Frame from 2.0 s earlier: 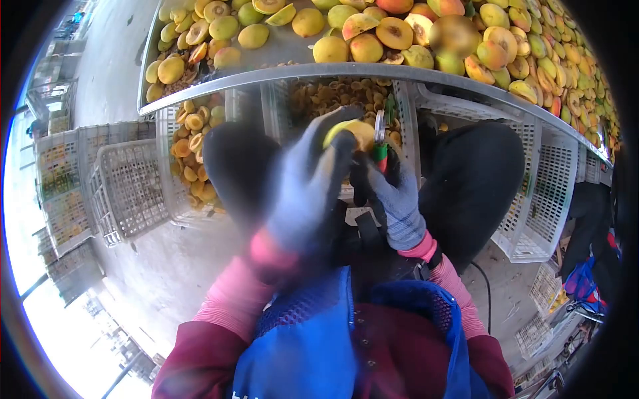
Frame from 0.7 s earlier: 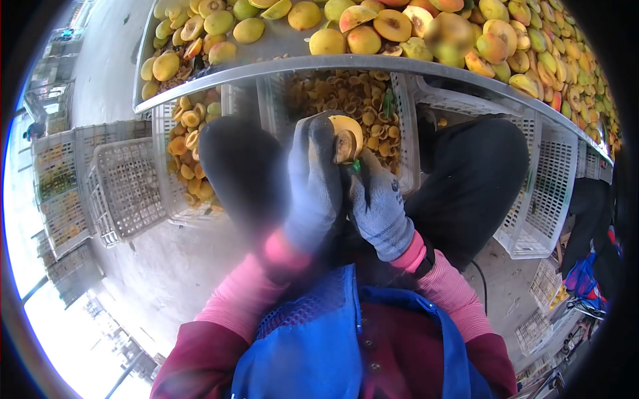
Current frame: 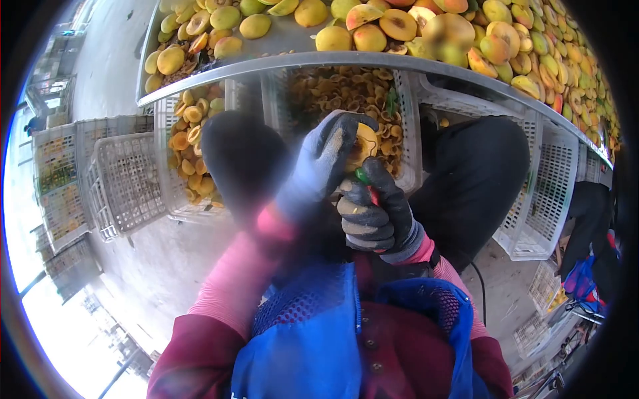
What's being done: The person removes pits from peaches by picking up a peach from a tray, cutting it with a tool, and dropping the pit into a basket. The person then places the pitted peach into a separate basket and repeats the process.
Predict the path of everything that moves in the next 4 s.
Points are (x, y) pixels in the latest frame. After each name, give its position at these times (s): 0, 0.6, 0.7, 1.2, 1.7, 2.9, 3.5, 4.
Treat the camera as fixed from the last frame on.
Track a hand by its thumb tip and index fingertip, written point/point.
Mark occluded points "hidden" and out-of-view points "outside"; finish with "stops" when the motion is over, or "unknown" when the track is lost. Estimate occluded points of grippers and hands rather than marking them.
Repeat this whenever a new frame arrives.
pitting tool with red and green handle: (363, 178) (346, 201) (360, 195) (375, 163) (394, 137) (408, 120) (368, 161) (355, 163)
yellow peach half: (360, 143) (339, 165) (330, 173) hidden hidden hidden hidden hidden
yellow peach half: (332, 40) (332, 40) (332, 40) (332, 40) (330, 25) (341, 127) (349, 131) (349, 136)
left hand: (352, 127)/(365, 125) (348, 186)/(338, 147) (333, 179)/(326, 153) (192, 116)/(173, 106) (348, 31)/(333, 14) (335, 137)/(336, 106) (343, 128)/(340, 114) (351, 145)/(360, 117)
right hand: (370, 159)/(364, 194) (358, 182)/(352, 220) (368, 173)/(362, 213) (377, 139)/(365, 165) (393, 121)/(375, 140) (379, 141)/(381, 122) (360, 173)/(362, 145) (359, 171)/(348, 166)

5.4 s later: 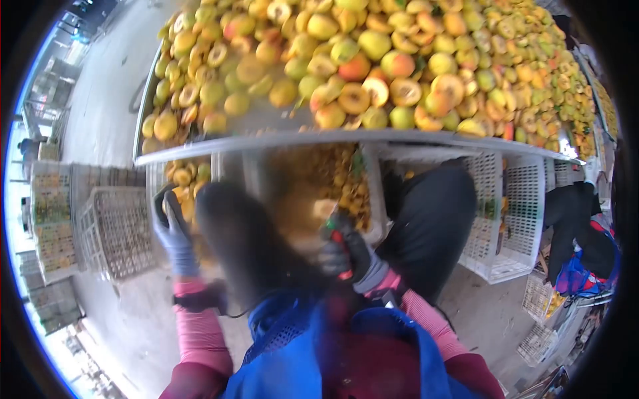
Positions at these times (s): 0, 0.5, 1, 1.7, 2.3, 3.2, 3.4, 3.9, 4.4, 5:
pitting tool with red and green handle: (333, 231) (338, 209) (338, 215) (342, 225) (313, 218) (314, 212) (319, 220) (301, 232) (305, 236) (303, 245)
left hand: (183, 199)/(173, 192) (346, 26)/(329, 7) (334, 51)/(328, 34) (314, 78)/(305, 60) (286, 246)/(283, 212) (282, 220)/(280, 208) (289, 221)/(286, 203) (290, 230)/(271, 195) (297, 235)/(279, 202) (295, 208)/(300, 198)
right hand: (336, 220)/(334, 236) (342, 198)/(329, 214) (336, 210)/(333, 217) (344, 208)/(332, 221) (308, 220)/(302, 228) (300, 222)/(303, 204) (296, 232)/(299, 208) (294, 244)/(297, 235) (299, 243)/(303, 228) (305, 228)/(301, 256)

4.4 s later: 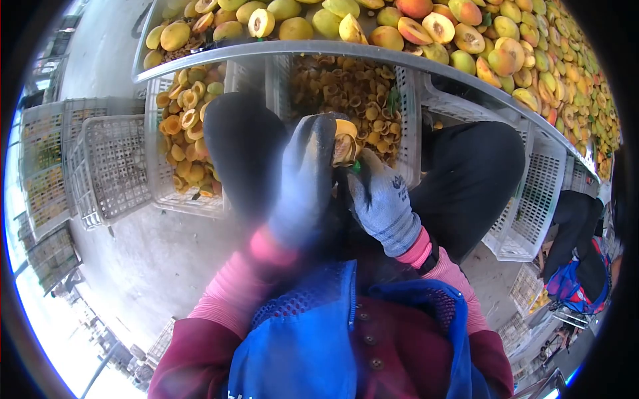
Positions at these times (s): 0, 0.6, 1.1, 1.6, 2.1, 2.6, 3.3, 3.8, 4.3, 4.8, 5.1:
pitting tool with red and green handle: (355, 167) (356, 179) (361, 166) (379, 142) (398, 104) (371, 148) (374, 175) (384, 154) (368, 145) (381, 106) (371, 127)
yellow peach half: (343, 141) (346, 137) (227, 128) hidden hidden hidden hidden hidden hidden hidden hidden
yellow peach half: (351, 29) (351, 29) (351, 29) (371, 16) (377, 93) (361, 121) (364, 129) (327, 127) hidden hidden hidden
yellow peach half: (296, 30) (296, 30) (296, 30) (296, 30) (296, 30) (296, 30) (296, 30) (296, 30) (305, 26) (358, 88) (355, 105)
left hand: (340, 165)/(325, 119) (349, 129)/(352, 119) (208, 110)/(219, 104) (376, 29)/(350, 13) (359, 70)/(373, 77) (350, 104)/(353, 98) (367, 122)/(372, 110) (305, 106)/(303, 99) (317, 31)/(287, 22) (357, 68)/(362, 62) (365, 97)/(359, 80)
right hand: (347, 175)/(354, 156) (358, 157)/(353, 193) (367, 147)/(357, 165) (385, 124)/(367, 135) (393, 108)/(384, 104) (363, 155)/(373, 138) (377, 152)/(365, 184) (393, 137)/(392, 158) (371, 129)/(351, 137) (380, 112)/(361, 102) (365, 140)/(369, 117)

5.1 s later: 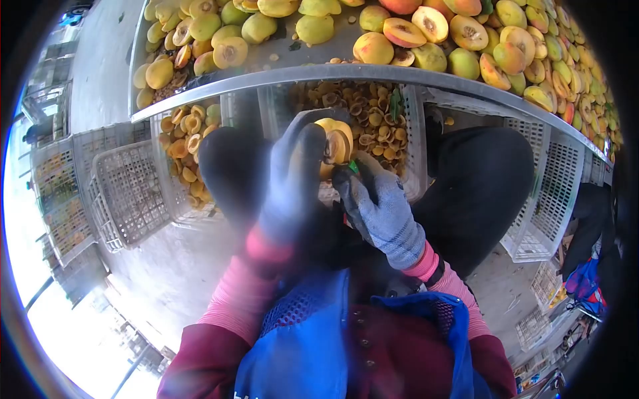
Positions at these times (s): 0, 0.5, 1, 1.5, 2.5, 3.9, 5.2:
pitting tool with red and green handle: (351, 168) (355, 192) (359, 219) (356, 199) (374, 147) (354, 192) (362, 187)
yellow peach half: (333, 143) (334, 147) (355, 169) (265, 168) hidden hidden hidden
yellow-green peach half: (231, 52) (231, 52) (231, 52) (231, 52) (341, 151) (340, 171) hidden
left hand: (336, 143)/(332, 118) (330, 150)/(337, 125) (355, 170)/(357, 144) (261, 171)/(243, 148) (333, 176)/(336, 121) (335, 179)/(328, 148) (181, 142)/(169, 143)
right hand: (344, 184)/(350, 155) (348, 186)/(332, 188) (366, 198)/(350, 235) (366, 178)/(363, 212) (361, 164)/(352, 148) (350, 210)/(352, 182) (369, 174)/(356, 202)

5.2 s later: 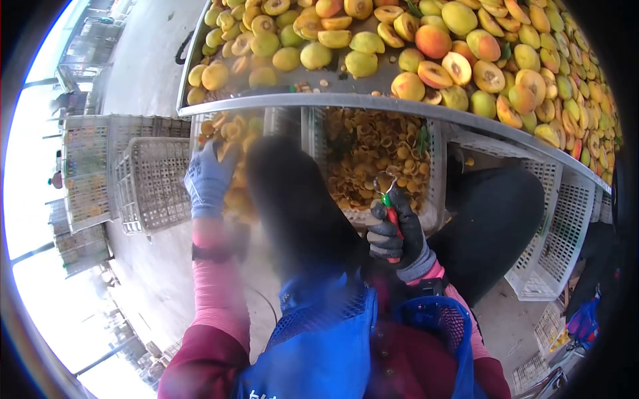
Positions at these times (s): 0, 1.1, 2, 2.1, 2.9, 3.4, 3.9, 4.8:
pitting tool with red and green handle: (388, 202) (409, 174) (389, 214) (387, 213) (389, 205) (387, 185) (389, 188) (412, 178)
yellow peach half: (263, 78) (358, 167) (383, 187) (384, 188) (248, 156) hidden hidden hidden
left hand: (233, 139)/(220, 138) (339, 146)/(357, 138) (366, 170)/(382, 162) (371, 171)/(384, 164) (257, 148)/(249, 134) (331, 62)/(319, 35) (383, 119)/(376, 106) (391, 202)/(390, 189)
right hand: (395, 193)/(383, 214) (383, 198)/(387, 179) (379, 227)/(388, 197) (379, 226)/(385, 199) (397, 193)/(390, 217) (385, 185)/(373, 193) (388, 195)/(383, 186) (410, 182)/(407, 181)

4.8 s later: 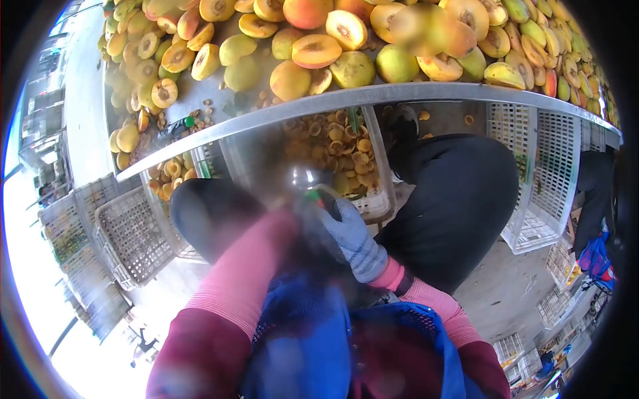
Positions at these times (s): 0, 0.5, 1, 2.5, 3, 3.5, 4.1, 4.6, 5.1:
pitting tool with red and green handle: (313, 196) (319, 178) (328, 172) (283, 270) (273, 267) (292, 241) (291, 187) (279, 202) (263, 249)
yellow-green peach half: hidden hidden (291, 186) (256, 230) (253, 234) (133, 228) hidden hidden hidden
yellow peach half: (165, 93) (165, 93) (165, 93) (165, 93) (165, 93) (165, 93) (207, 136) (240, 214) (246, 228)
left hand: (338, 191)/(335, 178) (356, 176)/(350, 163) (259, 180)/(279, 162) (250, 232)/(260, 211) (251, 234)/(262, 219) (147, 218)/(139, 207) (209, 150)/(189, 120) (210, 205)/(227, 190) (218, 227)/(232, 209)
right hand: (309, 203)/(308, 200) (323, 182)/(316, 176) (313, 190)/(313, 166) (280, 258)/(277, 279) (278, 251)/(272, 282) (298, 226)/(286, 253) (287, 187)/(277, 195) (274, 217)/(273, 192) (258, 263)/(260, 235)

